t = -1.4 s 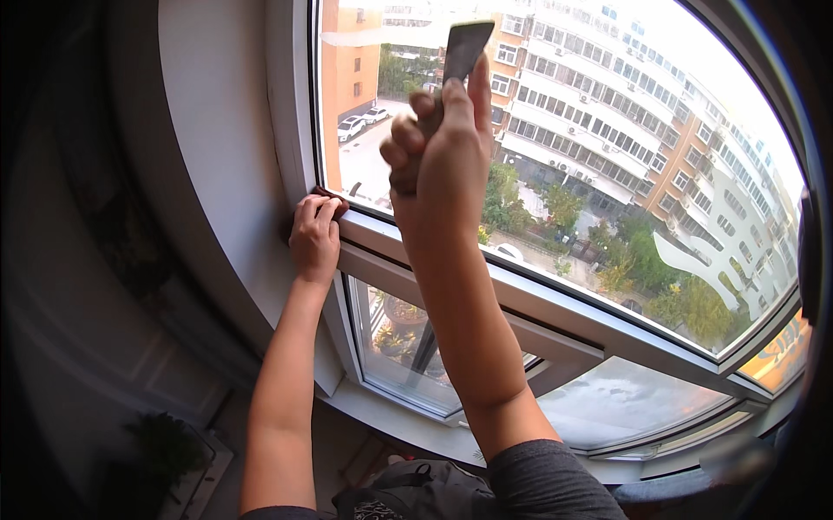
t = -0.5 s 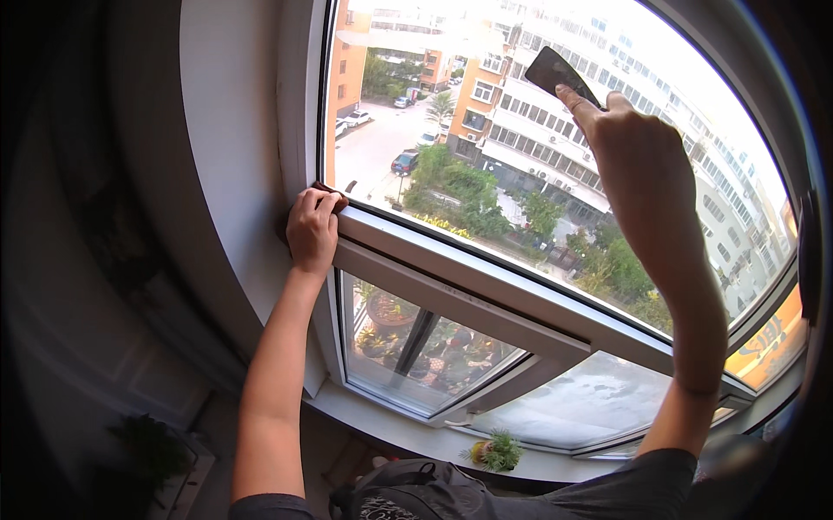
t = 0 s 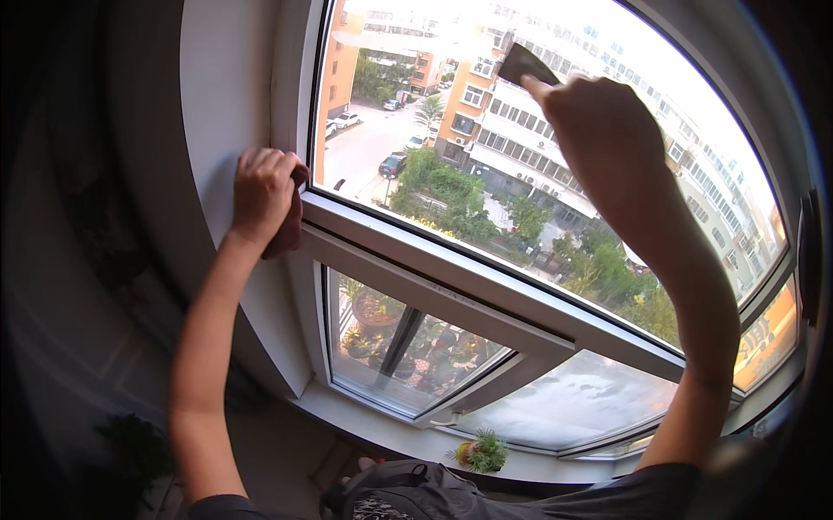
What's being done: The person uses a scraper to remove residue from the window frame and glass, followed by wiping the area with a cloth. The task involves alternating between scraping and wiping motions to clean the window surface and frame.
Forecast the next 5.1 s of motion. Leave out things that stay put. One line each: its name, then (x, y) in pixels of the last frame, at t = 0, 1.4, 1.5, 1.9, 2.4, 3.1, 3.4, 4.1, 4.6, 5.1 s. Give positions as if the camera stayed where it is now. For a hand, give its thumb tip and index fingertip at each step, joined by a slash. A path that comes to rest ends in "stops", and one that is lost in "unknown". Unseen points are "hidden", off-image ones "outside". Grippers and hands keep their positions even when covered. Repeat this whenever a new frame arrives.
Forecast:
metal scraper: (535, 71) (517, 83) (522, 86) (526, 88) (507, 79) (534, 81) (518, 63) (522, 81) (511, 73) (517, 98)
dark brown cloth: (290, 214) (254, 182) stops
right hand: (557, 101)/(530, 72) (559, 136)/(545, 120) (565, 135)/(537, 112) (564, 128)/(537, 100) (551, 126)/(514, 92) (573, 126)/(546, 97) (557, 98)/(532, 74) (544, 122)/(544, 117) (540, 127)/(511, 88) (536, 144)/(522, 108)

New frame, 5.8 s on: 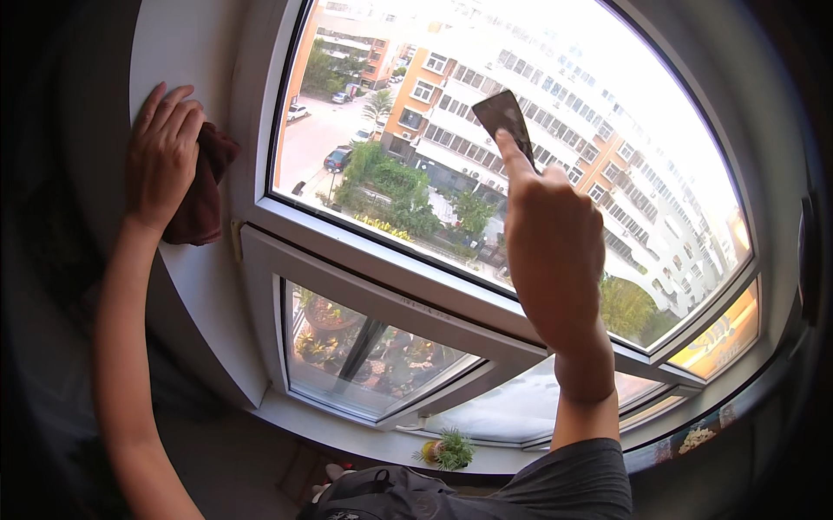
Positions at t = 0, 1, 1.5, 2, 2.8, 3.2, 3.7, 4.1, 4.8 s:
metal scraper: (509, 122) (503, 91) (527, 101) (498, 81) (504, 85) (509, 81) (507, 84) (502, 78) (517, 85)
right hand: (523, 173)/(507, 129) (534, 145)/(534, 141) (554, 135)/(524, 105) (541, 124)/(509, 93) (542, 123)/(516, 95) (549, 122)/(525, 96) (540, 119)/(520, 92) (536, 118)/(513, 89) (543, 126)/(530, 97)

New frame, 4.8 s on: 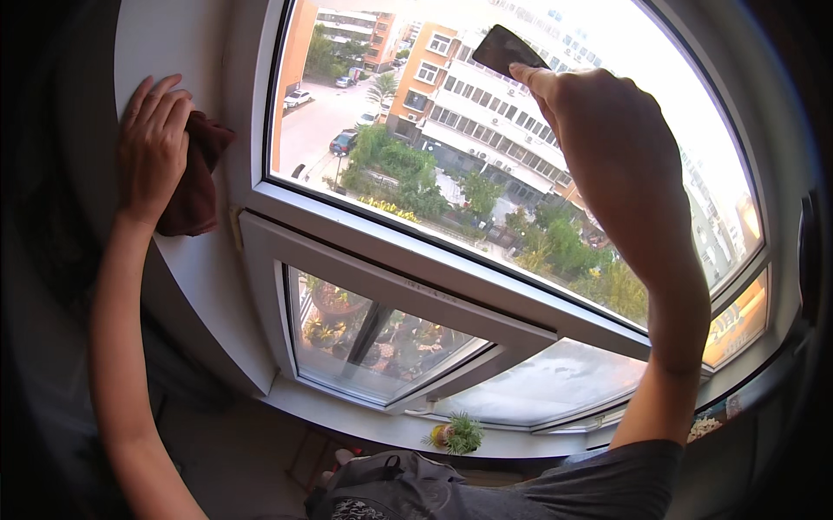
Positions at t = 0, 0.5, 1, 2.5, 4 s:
metal scraper: (515, 56) (546, 60) (537, 26) (559, 40) (453, 350)
right hand: (544, 99)/(529, 68) (559, 96)/(549, 69) (588, 61)/(587, 48) (580, 72)/(573, 48) (485, 371)/(473, 352)

